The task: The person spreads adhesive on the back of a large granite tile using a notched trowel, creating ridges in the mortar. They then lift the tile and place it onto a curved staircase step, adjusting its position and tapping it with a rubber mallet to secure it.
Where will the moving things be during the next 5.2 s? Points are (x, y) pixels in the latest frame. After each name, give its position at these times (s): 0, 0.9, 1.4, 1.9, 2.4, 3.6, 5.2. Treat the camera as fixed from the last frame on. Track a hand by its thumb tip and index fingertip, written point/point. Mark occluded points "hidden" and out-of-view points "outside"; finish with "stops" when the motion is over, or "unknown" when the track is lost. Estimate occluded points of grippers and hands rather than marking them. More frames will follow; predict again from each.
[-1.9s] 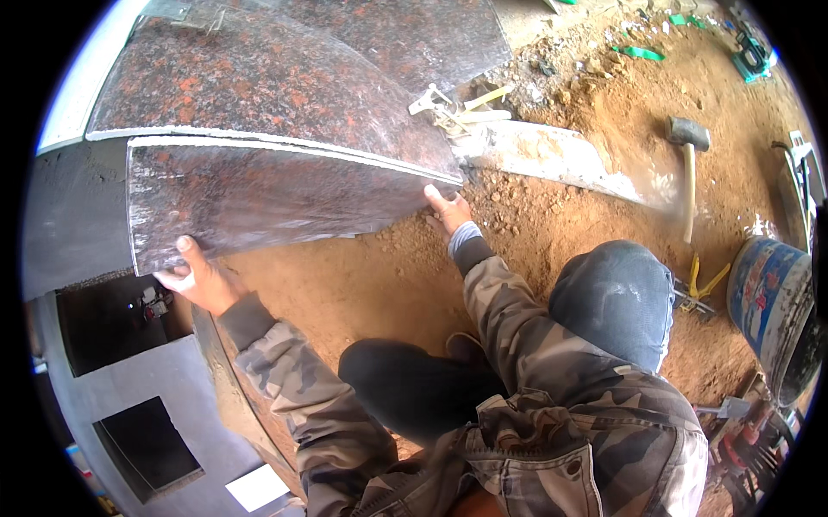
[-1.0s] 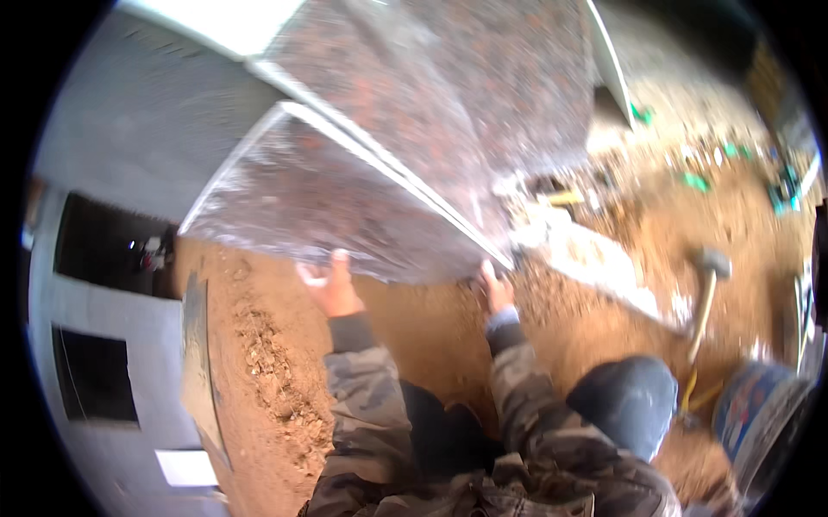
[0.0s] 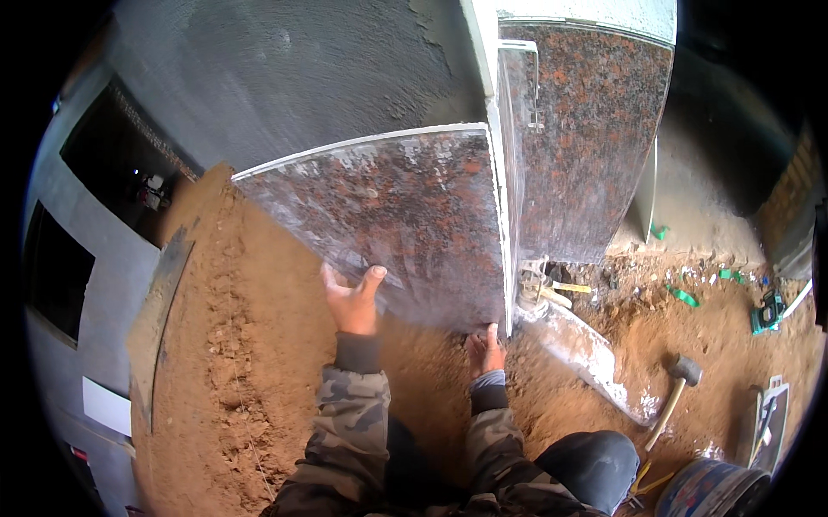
large red-speckled granite tile: (404, 226) (411, 204) (373, 228) (374, 228) (402, 234) (429, 214) (412, 252)
left hand: (379, 266)/(335, 252) (376, 257)/(335, 241) (369, 267)/(345, 252) (379, 272)/(341, 257) (387, 268)/(363, 259) (403, 278)/(363, 265) (421, 277)/(363, 269)
right hand: (491, 325)/(486, 329) (493, 320)/(486, 325) (481, 317)/(482, 317) (479, 316)/(481, 318) (486, 319)/(487, 323) (494, 320)/(484, 325) (364, 432)/(364, 425)

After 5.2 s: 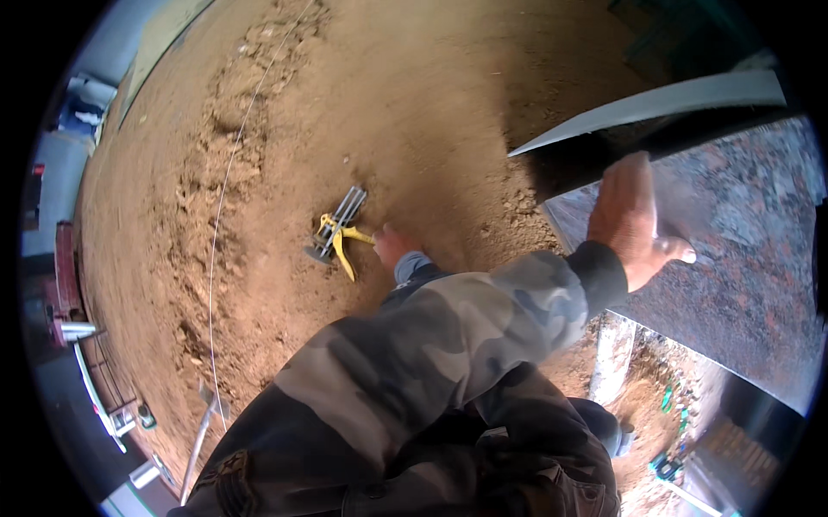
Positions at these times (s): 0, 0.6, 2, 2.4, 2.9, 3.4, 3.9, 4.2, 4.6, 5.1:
large red-speckled granite tile: (718, 246) (676, 288) (668, 270) (668, 272) (661, 261) (671, 235) (651, 227) (663, 235) (679, 230) (669, 237)
yellow-handled tile lifting jack: (339, 230) (499, 275) (498, 276) (531, 251) (528, 240) (529, 227) (521, 224) (538, 239) (555, 262) (550, 259)
left hand: (681, 250)/(646, 161) (686, 220)/(664, 145) (683, 220)/(654, 142) (682, 220)/(661, 147) (677, 223)/(633, 134) (682, 224)/(656, 157) (659, 206)/(624, 149) (670, 217)/(641, 155) (681, 222)/(656, 158) (678, 218)/(646, 148)
right hand: (374, 249)/(378, 239) (515, 287)/(515, 286) (502, 301)/(502, 303) (529, 280)/(529, 286) (521, 263)/(515, 273) (522, 245)/(515, 258) (516, 256)/(511, 264) (530, 275)/(524, 285) (547, 286)/(543, 295) (546, 284)/(542, 295)

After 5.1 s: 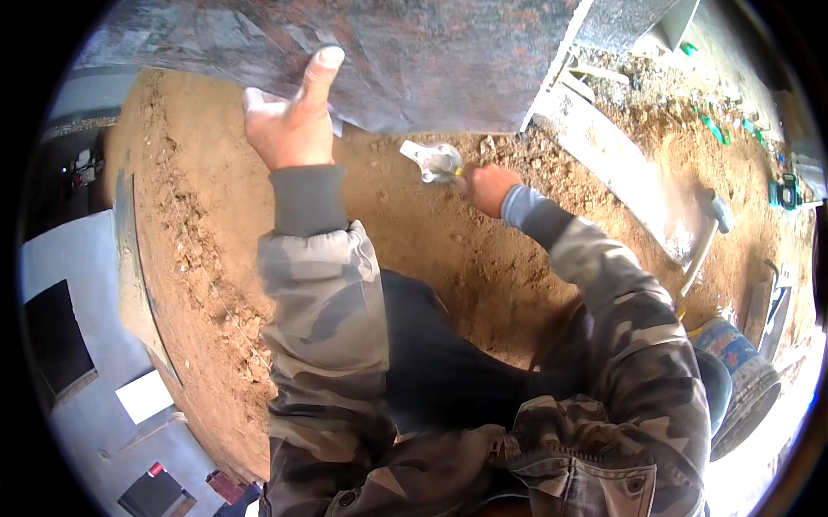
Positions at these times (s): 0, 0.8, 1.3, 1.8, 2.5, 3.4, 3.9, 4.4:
large red-speckled granite tile: (388, 52) (378, 60) (379, 52) (374, 41) (308, 12) (301, 8) (300, 18) (302, 18)
yellow-handled tile lifting jack: (437, 163) (413, 165) (430, 162) (429, 158) (417, 160) stops
left hand: (329, 56)/(278, 68) (322, 62)/(276, 68) (329, 61)/(266, 79) (335, 57)/(265, 84) (314, 61)/(273, 68) stops
right hand: (456, 181)/(474, 189) (441, 184)/(456, 187) (441, 180)/(461, 175) (434, 194)/(449, 175) (404, 188)/(432, 178) (402, 183)/(425, 183) (402, 184)/(428, 183) (403, 176)/(428, 182)

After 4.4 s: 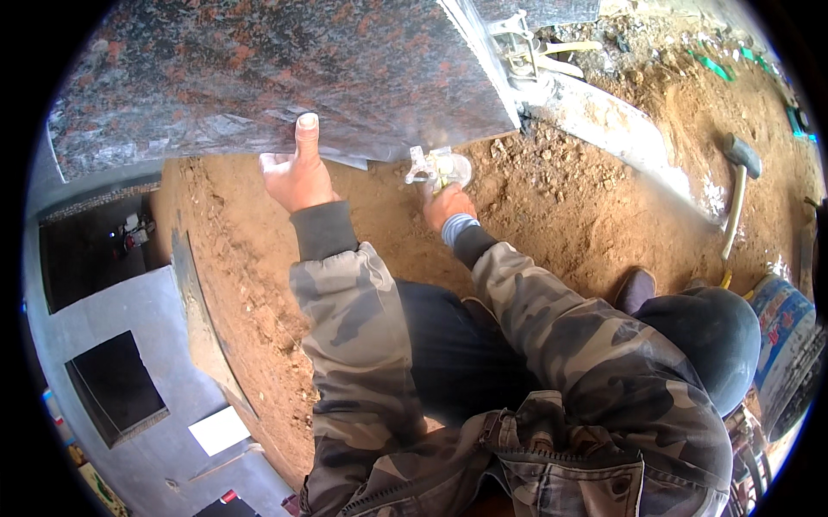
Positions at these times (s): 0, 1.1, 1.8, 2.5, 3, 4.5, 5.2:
large red-speckled granite tile: (291, 75) (290, 66) (291, 72) (281, 25) (311, 24) (295, 24) (292, 12)
left hand: (309, 112)/(281, 122) (306, 112)/(282, 120) (311, 108)/(285, 121) (319, 121)/(280, 125) (332, 108)/(287, 120) (327, 110)/(285, 119) (324, 107)/(283, 126)
right hand: (430, 188)/(457, 189) (422, 184)/(451, 184) (419, 179)/(449, 188) (414, 195)/(439, 196) (424, 182)/(451, 182) (422, 184)/(441, 185) (427, 186)/(446, 179)

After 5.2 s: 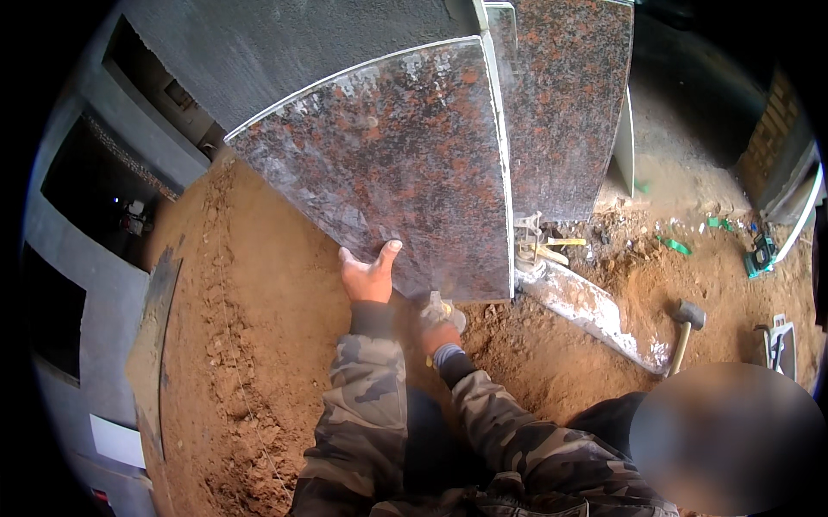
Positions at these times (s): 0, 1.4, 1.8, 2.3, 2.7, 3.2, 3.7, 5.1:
large red-speckled granite tile: (399, 162) (383, 179) (369, 178) (376, 186) (399, 190) (421, 152) (397, 151) (432, 205)
rubber mallet with wooden handle: (684, 331) (684, 331) (684, 331) (682, 324) (719, 287) (172, 491) (176, 418) (449, 402)
left hand: (394, 242)/(352, 239) (389, 236)/(351, 239) (376, 239)/(347, 239) (384, 243)/(352, 233) (392, 245)/(342, 248) (409, 238)/(355, 238) (358, 258)/(339, 248) (394, 235)/(341, 240)
right hand: (424, 329)/(439, 329) (499, 321)/(517, 314) (655, 305)/(664, 306) (679, 321)/(684, 320) (697, 277)/(680, 276) (380, 375)/(338, 374) (347, 351)/(323, 351) (473, 401)/(468, 396)

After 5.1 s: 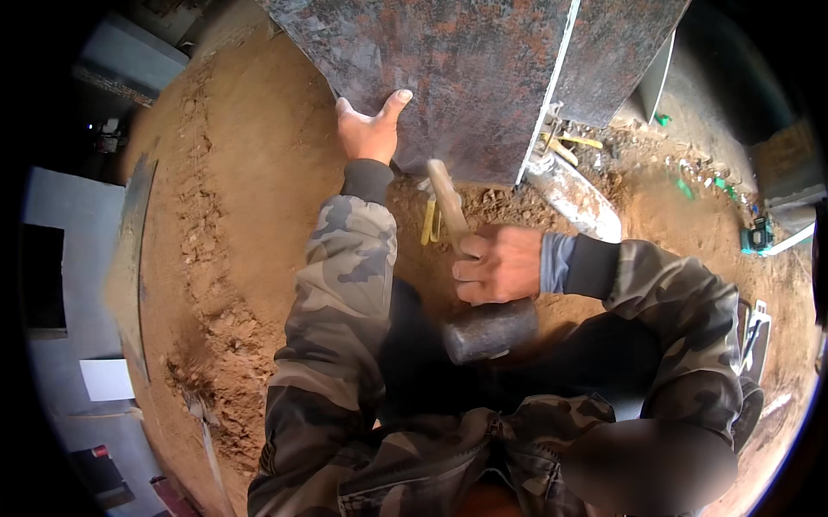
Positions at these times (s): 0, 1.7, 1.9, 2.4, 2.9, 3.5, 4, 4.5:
large red-speckled granite tile: (446, 71) (427, 80) (433, 85) (435, 84) (431, 85) (443, 86) (442, 86) (456, 88)
rubber mallet with wooden handle: (472, 278) (416, 244) (413, 244) (410, 246) (410, 242) (411, 230) stops
left hand: (401, 95)/(335, 103) (396, 100)/(347, 102) (400, 99)/(353, 98) (400, 99)/(346, 100) (397, 100)/(345, 99) (403, 97)/(339, 104) (401, 98)/(339, 103) (404, 98)/(349, 102)
right hand: (477, 287)/(474, 280) (421, 264)/(424, 262) (423, 263)/(427, 261) (419, 267)/(422, 263) (418, 256)/(421, 253) (414, 257)/(415, 254) (427, 249)/(429, 246) (425, 250)/(430, 246)

